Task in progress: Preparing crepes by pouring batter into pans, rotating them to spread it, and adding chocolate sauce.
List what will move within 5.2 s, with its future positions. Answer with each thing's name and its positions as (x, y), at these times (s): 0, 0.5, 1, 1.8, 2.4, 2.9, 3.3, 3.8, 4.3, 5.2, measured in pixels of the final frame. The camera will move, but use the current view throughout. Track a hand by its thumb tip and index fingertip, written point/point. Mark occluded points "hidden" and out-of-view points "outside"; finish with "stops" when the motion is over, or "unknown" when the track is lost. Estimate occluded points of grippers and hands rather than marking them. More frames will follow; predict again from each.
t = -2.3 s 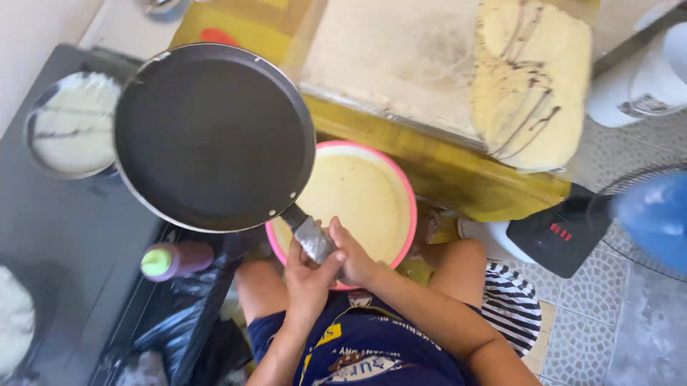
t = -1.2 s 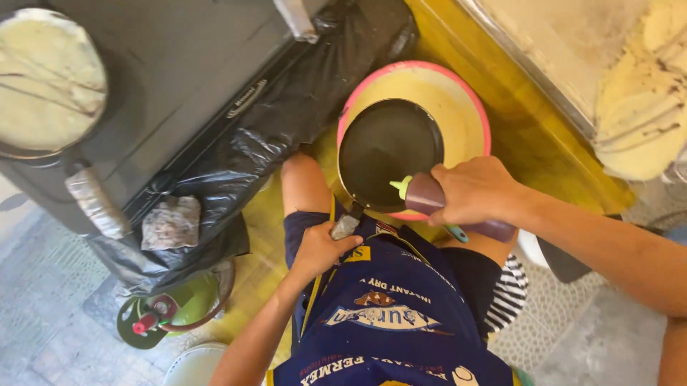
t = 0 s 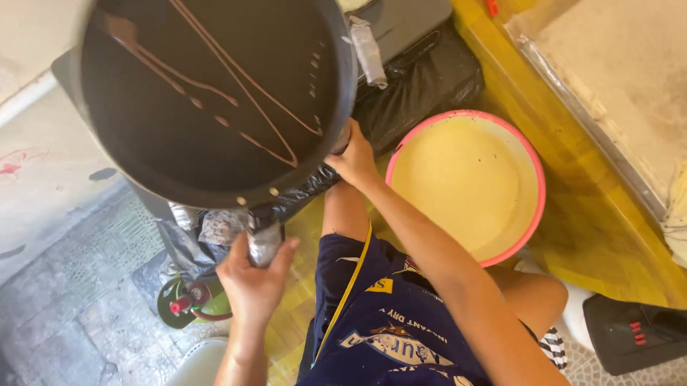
black crepe pan with wrapped handle: (215, 91) (430, 185) (438, 178) (442, 158) (482, 147) (479, 201) (483, 198) (507, 205) (445, 173) (496, 194)
ladle with green handle: hidden (477, 262) (560, 247) (549, 203) (532, 222) (531, 214) (579, 232) (534, 221) (518, 253) (484, 269)
left hand: (302, 246)/(273, 251) (387, 255)/(362, 250) (395, 232)/(370, 230) (411, 213)/(400, 225) (450, 226)/(440, 235) (451, 242)/(430, 244) (440, 259)/(426, 262) (450, 267)/(442, 270) (405, 228)/(384, 218) (406, 225)/(407, 233)
right hand: (321, 165)/(340, 126) (488, 279)/(493, 276) (607, 294)/(605, 284) (604, 278)/(602, 248) (595, 305)/(590, 274) (562, 281)/(570, 261) (602, 312)/(618, 291) (566, 296)/(581, 275) (537, 299)/(540, 286) (492, 286)/(489, 266)

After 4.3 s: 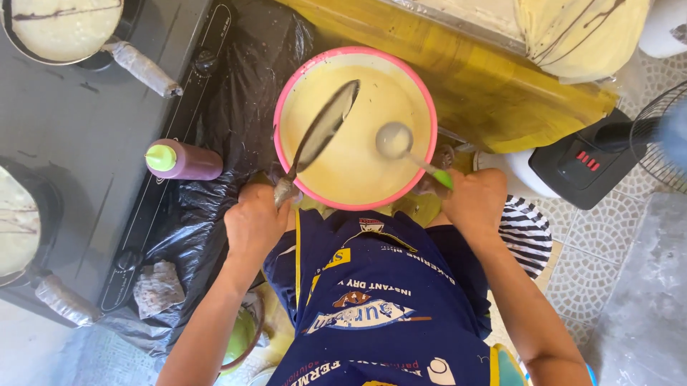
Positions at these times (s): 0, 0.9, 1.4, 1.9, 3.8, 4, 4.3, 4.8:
black crepe pan with wrapped handle: (327, 125) (347, 130) (344, 129) (353, 146) hidden hidden (12, 227) (12, 227)
black crepe pan with wrapped handle: (15, 225) (15, 225) (15, 225) (13, 215) outside outside outside (100, 216)
ladle with green handle: (419, 161) (402, 192) (411, 194) (420, 197) stops
left hand: (293, 203)/(268, 206) (276, 204)/(283, 210) (295, 197)/(300, 201) (351, 209)/(349, 220) unknown
right hand: (450, 192)/(449, 178) (409, 204)/(403, 187) (340, 226)/(336, 205) (45, 295)/(92, 293) (640, 4)/outside outside (463, 27)/(429, 63) (208, 199)/(202, 131)

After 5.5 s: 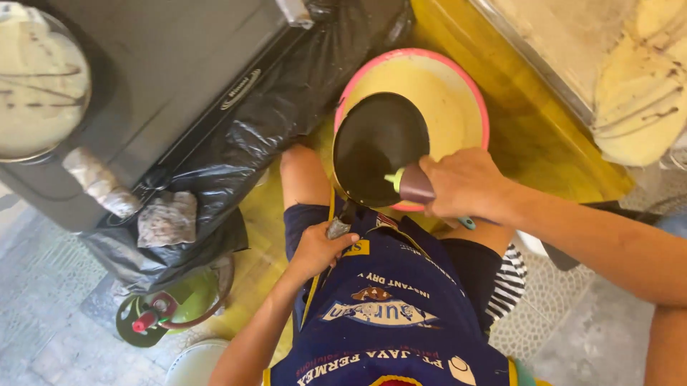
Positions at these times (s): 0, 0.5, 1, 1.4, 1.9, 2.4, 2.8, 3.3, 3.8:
black crepe pan with wrapped handle: (381, 149) (414, 140) (31, 86) (92, 112) (361, 67) (526, 285) (586, 321) (356, 124) (352, 130)
chocolate sauce squeeze bottle with green cap: (429, 188) (503, 196) (279, 103) (256, 101) stops
red silicone spatula: outside outside outside outside outside (552, 333) (558, 340) (479, 81) outside
left hand: (356, 235)/(338, 246) (378, 228)/(359, 233) (189, 234)/(206, 257) (302, 127)/(302, 116) (346, 178)/(341, 192) (469, 298)/(450, 301) (505, 312)/(489, 330) (340, 230)/(330, 250) (342, 219)/(330, 227)
right hand: (434, 212)/(439, 179) (467, 205)/(488, 173) (272, 126)/(272, 79) outside (494, 43)/outside (533, 346)/(533, 339) (532, 344)/(532, 340) (474, 127)/(477, 89) (414, 9)/(416, 29)

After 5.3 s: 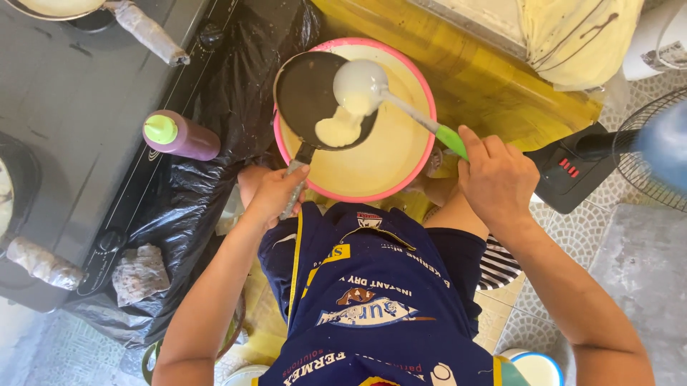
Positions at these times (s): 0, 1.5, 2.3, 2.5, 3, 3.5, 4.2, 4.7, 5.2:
black crepe pan with wrapped handle: (324, 102) (396, 122) (359, 117) (363, 110) (370, 126) (355, 118) (274, 25) outside outside
black crepe pan with wrapped handle: (59, 6) (59, 6) (59, 6) (59, 6) (59, 6) (59, 6) outside outside outside
ladle with green handle: (408, 110) (457, 123) (444, 121) (420, 157) (399, 178) (413, 190) stops
left hand: (307, 166)/(305, 184) (357, 205)/(351, 217) (328, 192)/(312, 192) (309, 182)/(288, 189) (316, 193)/(303, 202) (317, 189)/(299, 196) (292, 134)/(295, 154) (148, 13)/(171, 30) (250, 141)/(308, 150)
right hand: (477, 157)/(465, 131) (505, 190)/(509, 164) (476, 174)/(482, 157) (450, 186)/(451, 186) (415, 196)/(419, 194) (400, 157)/(395, 141) outside (457, 74)/(431, 75) (591, 40)/(598, 39)

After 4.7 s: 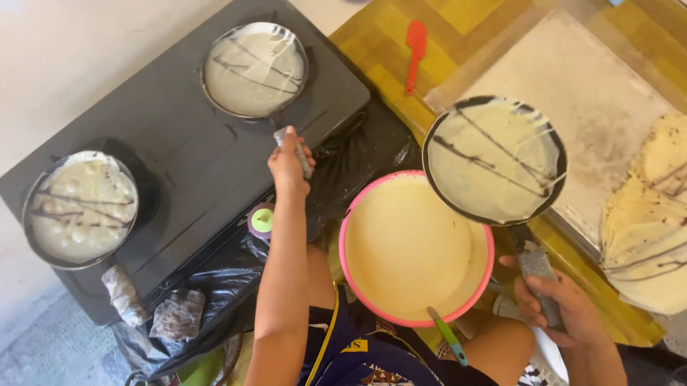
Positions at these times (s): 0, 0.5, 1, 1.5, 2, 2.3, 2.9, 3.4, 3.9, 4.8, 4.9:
black crepe pan with wrapped handle: (254, 71) (254, 89) stops
black crepe pan with wrapped handle: (495, 161) outside outside outside (607, 128) (259, 194) (222, 264) (410, 290) (387, 271) (324, 242) (356, 251)
chocolate sauce squeeze bottle with green cap: (263, 222) (263, 222) (263, 222) (263, 222) (263, 222) (278, 225) (315, 233) (456, 301) (481, 330) (263, 225) (263, 225)
ladle with green handle: (445, 333) (445, 333) (445, 333) (445, 333) (445, 333) (445, 333) (445, 333) (445, 333) (445, 333) (441, 321) (440, 319)
left hand: (290, 129)/(301, 142) (318, 234)/(362, 256) (363, 272)/(377, 290) (375, 290)/(385, 305) (448, 309)/(445, 277) (353, 333)/(342, 315) (242, 373)/outside (364, 362)/(353, 375) (348, 351)/(336, 367) (304, 350)/(294, 367) (320, 341)/(307, 356)
right hand: (529, 277)/(502, 259) (669, 288)/(676, 290) outside outside (591, 234)/(573, 255) (337, 310)/(332, 322) (296, 242)/(322, 207) (444, 329)/(461, 281) (442, 334)/(488, 298) (444, 325)/(443, 321) (451, 328)/(456, 333)

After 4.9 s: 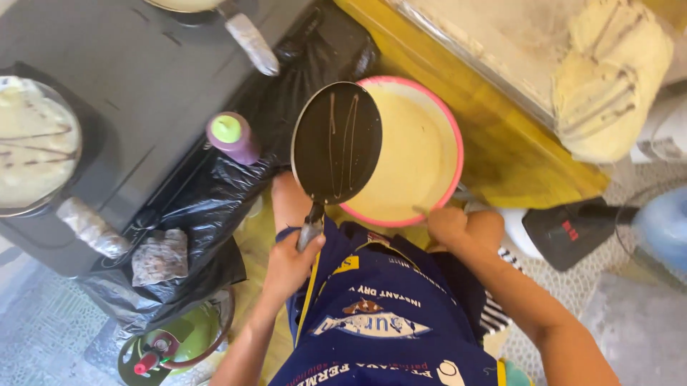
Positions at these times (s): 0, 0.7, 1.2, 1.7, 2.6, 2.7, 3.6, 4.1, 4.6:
black crepe pan with wrapped handle: (337, 143) (380, 131) (369, 119) (377, 107) (433, 150) (430, 148) (402, 153) (396, 147) (385, 144)
ladle with green handle: (423, 211) (468, 177) (458, 137) (462, 141) (494, 147) (490, 149) (429, 215) (424, 219) (418, 222)
left hand: (318, 236)/(309, 254) (346, 190)/(326, 204) (340, 177)/(336, 196) (366, 198)/(370, 209) (385, 214)/(375, 227) (383, 211)/(374, 226) (341, 205)/(339, 210) (335, 206)/(339, 213) (335, 199)/(332, 200)
right hand: (433, 221)/(438, 225) (508, 205)/(510, 193) (507, 187)/(502, 166) (521, 199)/(514, 178) (516, 204)/(528, 187) (516, 207)/(528, 189) (430, 228)/(431, 221) (402, 212)/(402, 203) (62, 230)/(115, 212)

